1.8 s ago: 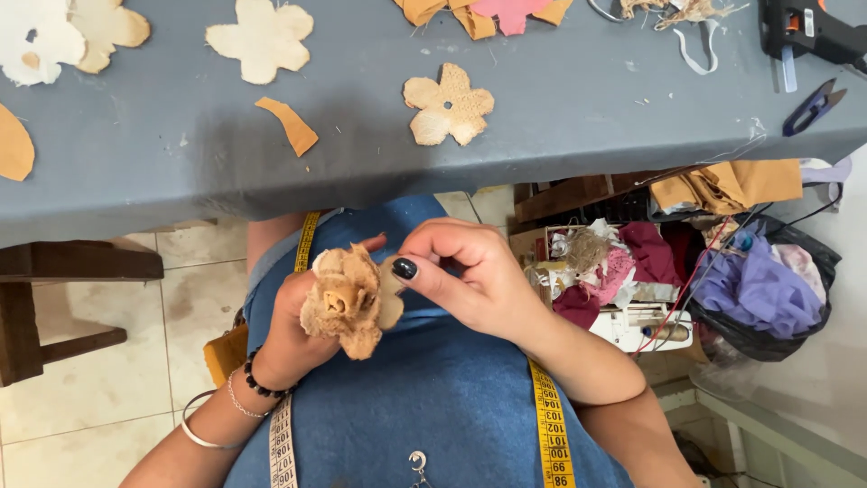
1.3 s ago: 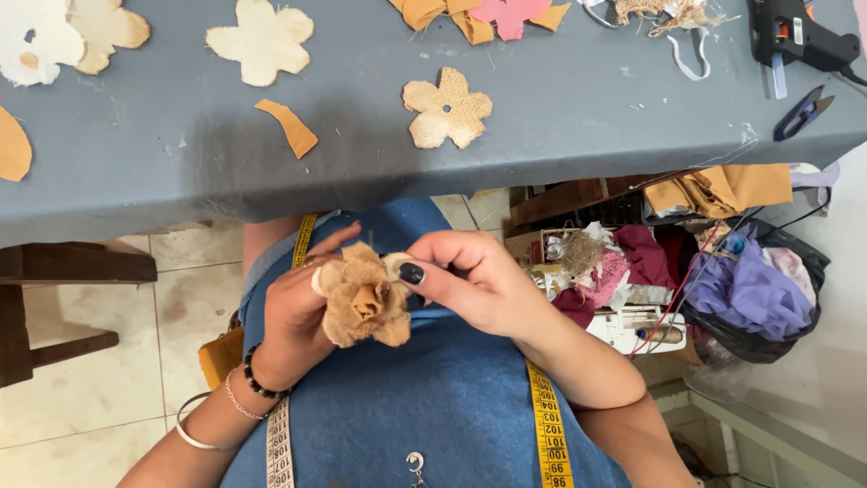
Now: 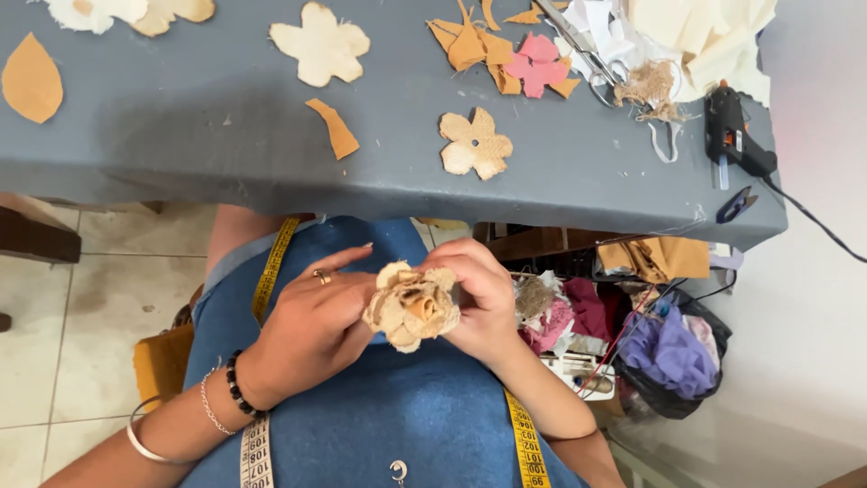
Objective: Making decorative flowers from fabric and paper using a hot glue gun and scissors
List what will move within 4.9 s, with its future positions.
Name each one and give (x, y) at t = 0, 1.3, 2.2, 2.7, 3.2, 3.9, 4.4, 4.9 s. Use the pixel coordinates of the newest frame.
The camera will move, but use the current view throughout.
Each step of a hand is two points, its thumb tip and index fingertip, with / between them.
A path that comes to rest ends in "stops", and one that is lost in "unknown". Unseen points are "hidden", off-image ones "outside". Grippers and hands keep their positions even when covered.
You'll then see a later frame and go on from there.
tan fabric flower on a wooden stick: (412, 306) (361, 250) (467, 64) (427, 18) (425, 8) stops
cream five-petal fabric cutout: (320, 45) (320, 45) (320, 45) (343, 35) (450, 50) (470, 80) (470, 142) (470, 174)
left hand: (381, 303)/(386, 306) (407, 282)/(377, 218) (264, 124)/(278, 106) (308, 57)/(296, 71) (434, 62)/(453, 34) (443, 108)/(458, 78) (442, 132)/(491, 138) (463, 183)/(476, 155)
right hand: (411, 302)/(421, 270) (392, 292)/(393, 303) (560, 144)/(551, 135) (522, 85)/(511, 55) (464, 99)/(480, 50) (485, 117)/(485, 103) (478, 152)/(477, 113) (506, 182)/(509, 155)

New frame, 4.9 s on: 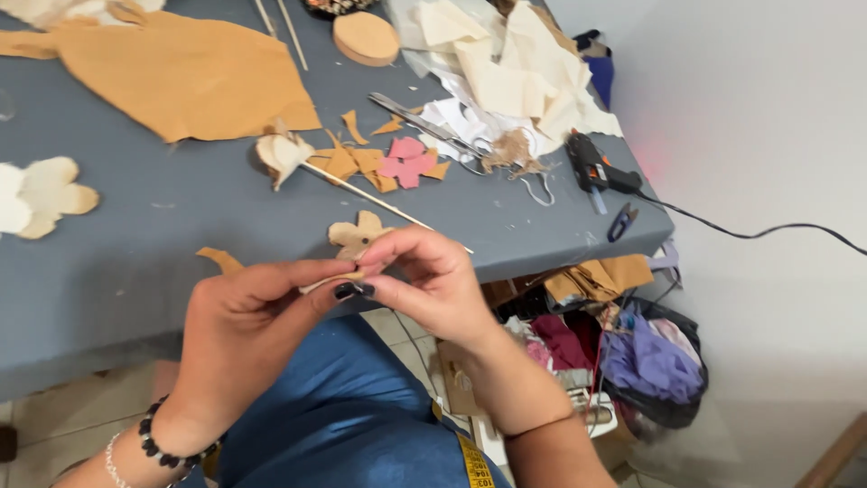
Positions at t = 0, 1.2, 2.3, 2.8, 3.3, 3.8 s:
cream five-petal fabric cutout: (336, 281) (401, 87) (373, 124) (328, 219) (285, 369) outside
silver metal scissors: (433, 130) (435, 116) (455, 130) (452, 137) stops
left hand: (337, 288)/(342, 262) (404, 88)/(409, 75) (375, 119)/(379, 96) (307, 219)/(355, 204) (294, 397)/(262, 285) outside
right hand: (374, 276)/(370, 254) (429, 159)/(456, 136) (484, 158)/(492, 140) (352, 249)/(360, 206) (304, 342)/(293, 321) outside

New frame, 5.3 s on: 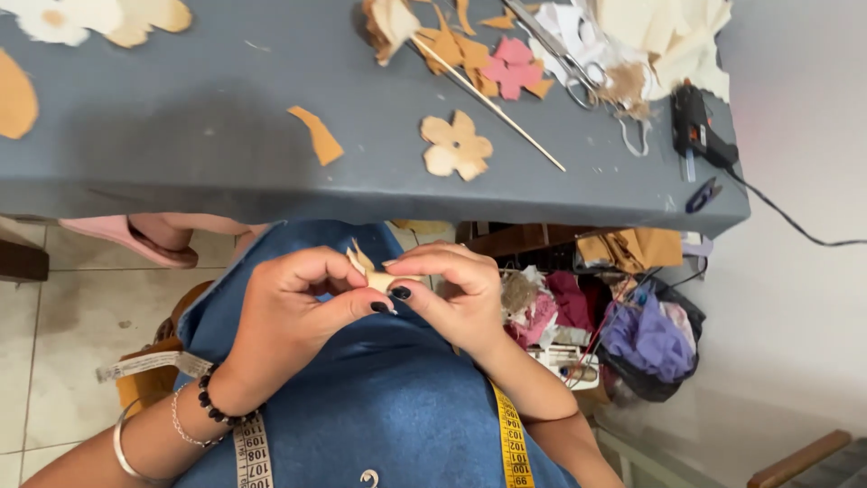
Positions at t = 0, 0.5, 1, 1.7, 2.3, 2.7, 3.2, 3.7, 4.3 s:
tan fabric flower on a wooden stick: (392, 24) (392, 24) (392, 24) (392, 24) (406, 22) (447, 35) stops
cream five-petal fabric cutout: (373, 275) (397, 267) (407, 267) (433, 266) (423, 224) (431, 227) (451, 243) (409, 214) outside
silver metal scissors: (555, 49) (555, 49) (555, 49) (555, 49) (555, 49) (555, 49) (555, 49) (541, 39) (618, 38)
left hand: (385, 300)/(365, 287) (395, 302)/(381, 282) (377, 289)/(368, 265) (419, 273)/(437, 275) (401, 236)/(418, 213) (411, 238)/(431, 204) (423, 257)/(426, 225) (375, 220)/(381, 187) outside
right hand: (390, 283)/(393, 266) (407, 305)/(409, 278) (433, 276)/(431, 275) (463, 288)/(451, 283) (488, 97)/(487, 84) (546, 144)/(538, 141) (556, 197)/(543, 188) (592, 79)/(583, 54) (613, 120)/(566, 108)

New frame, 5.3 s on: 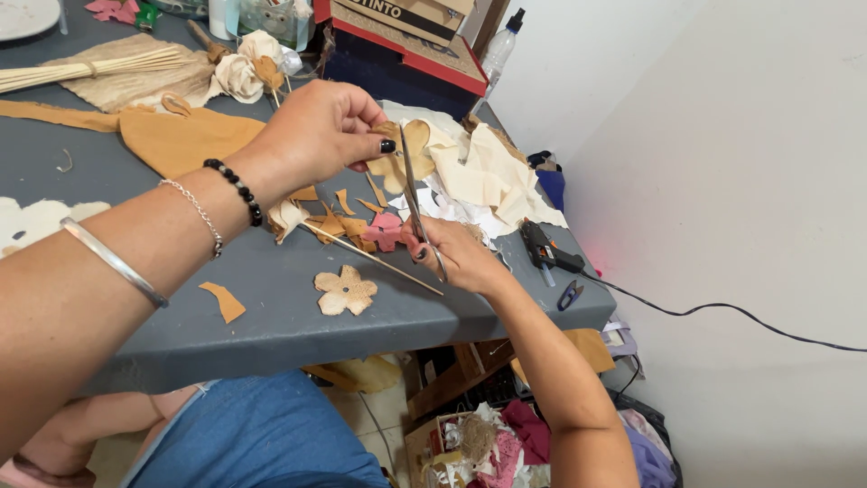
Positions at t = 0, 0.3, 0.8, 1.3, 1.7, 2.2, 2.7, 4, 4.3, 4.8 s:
cream five-petal fabric cutout: (401, 155) (397, 151) (395, 153) (368, 154) (421, 254) (509, 295) (528, 262) (587, 282) (586, 285) (585, 289)
black hot glue gun: (546, 249) (546, 249) (546, 249) (546, 249) (546, 249) (546, 251) (629, 245) (636, 332) (629, 330) (630, 325)
left hand: (387, 146)/(388, 140) (382, 141)/(379, 134) (379, 143)/(378, 135) (357, 144)/(361, 138) (410, 251)/(414, 252) (505, 283)/(514, 289) (523, 255)/(532, 254) (578, 263)/(589, 265) (576, 268)/(586, 269) (575, 271)/(584, 274)
right hand: (414, 243)/(417, 250) (416, 247)/(415, 251) (410, 247)/(414, 252) (433, 255)/(433, 255) (480, 217)/(467, 210) (569, 278)/(551, 240) (621, 265)/(621, 260) (620, 353)/(620, 331) (607, 348)/(615, 329) (607, 345)/(616, 326)

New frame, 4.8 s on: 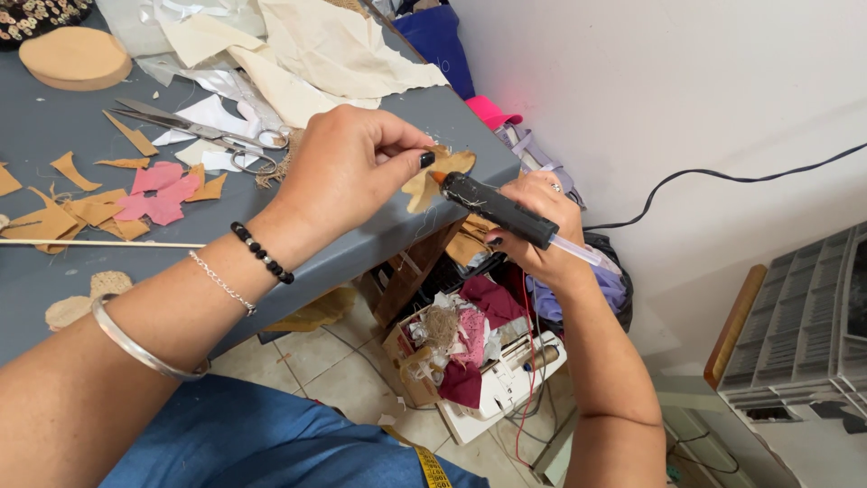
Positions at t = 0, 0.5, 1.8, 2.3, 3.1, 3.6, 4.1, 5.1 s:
tan fabric flower on a wooden stick: (27, 241) (27, 241) (27, 241) (27, 241) (27, 241) (43, 222) (192, 42) (143, 185)
cream five-petal fabric cutout: (435, 176) (427, 176) (416, 175) (416, 177) (130, 382) outside outside outside
black hot glue gun: (497, 207) (502, 206) (498, 217) (486, 214) (419, 131) (427, 136) stops
left hand: (414, 157)/(429, 156) (409, 156)/(425, 155) (394, 153)/(407, 143) (396, 155)/(408, 144) (55, 389)/(91, 354) outside outside outside
right hand: (483, 236)/(494, 204) (490, 233)/(499, 208) (477, 243)/(494, 205) (470, 238)/(484, 204) (453, 155)/(426, 103) (211, 256)/(188, 231) (165, 296)/(143, 283) (89, 412)/(81, 401)

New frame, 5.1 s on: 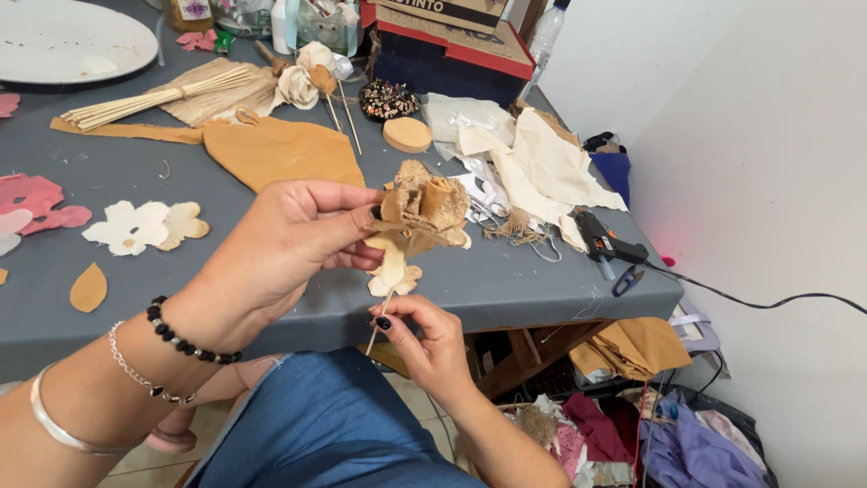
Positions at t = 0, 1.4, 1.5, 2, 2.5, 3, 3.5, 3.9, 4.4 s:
tan fabric flower on a wooden stick: (423, 210) (376, 199) (373, 198) (377, 198) (358, 206) (352, 209) (366, 210) (354, 223) (356, 220)
cream five-petal fabric cutout: (396, 252) (385, 235) (382, 234) (369, 237) (364, 238) (364, 244) (370, 242) (363, 256) (363, 255)
left hand: (374, 214)/(388, 206) (381, 227)/(382, 184) (378, 229)/(371, 176) (368, 272)/(366, 250) (315, 245)/(356, 246) (344, 230)/(353, 235) (328, 272)/(307, 262) (347, 253)/(342, 244) (362, 303)/(359, 285)
right hand: (384, 319)/(378, 312) (369, 339)/(361, 333) (371, 338)/(363, 331) (367, 340)/(362, 331) (366, 348)/(359, 342) (362, 353)/(354, 347) (367, 356)/(358, 348) (359, 360)/(350, 353) (361, 361)/(354, 355)

